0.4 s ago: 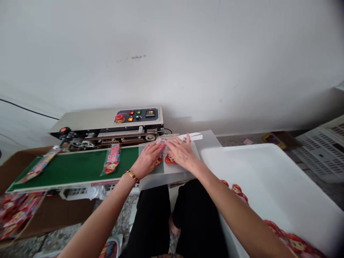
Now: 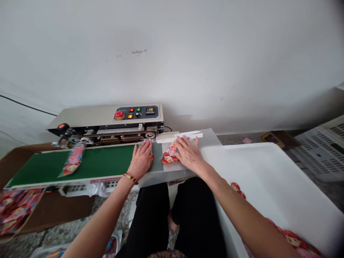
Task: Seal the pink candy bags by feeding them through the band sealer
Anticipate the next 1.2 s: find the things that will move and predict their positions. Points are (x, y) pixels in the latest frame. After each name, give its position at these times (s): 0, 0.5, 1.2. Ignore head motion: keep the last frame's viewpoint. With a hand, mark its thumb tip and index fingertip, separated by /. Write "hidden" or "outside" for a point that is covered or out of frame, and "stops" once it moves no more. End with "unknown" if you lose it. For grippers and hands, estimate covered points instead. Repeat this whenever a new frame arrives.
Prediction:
pink candy bag: (145, 151) (100, 157) (100, 157)
pink candy bag: (173, 152) (158, 151) (108, 156)
pink candy bag: hidden (175, 151) (159, 152)
left hand: (149, 154)/(152, 144) (161, 155)/(166, 148) (158, 154)/(163, 146)

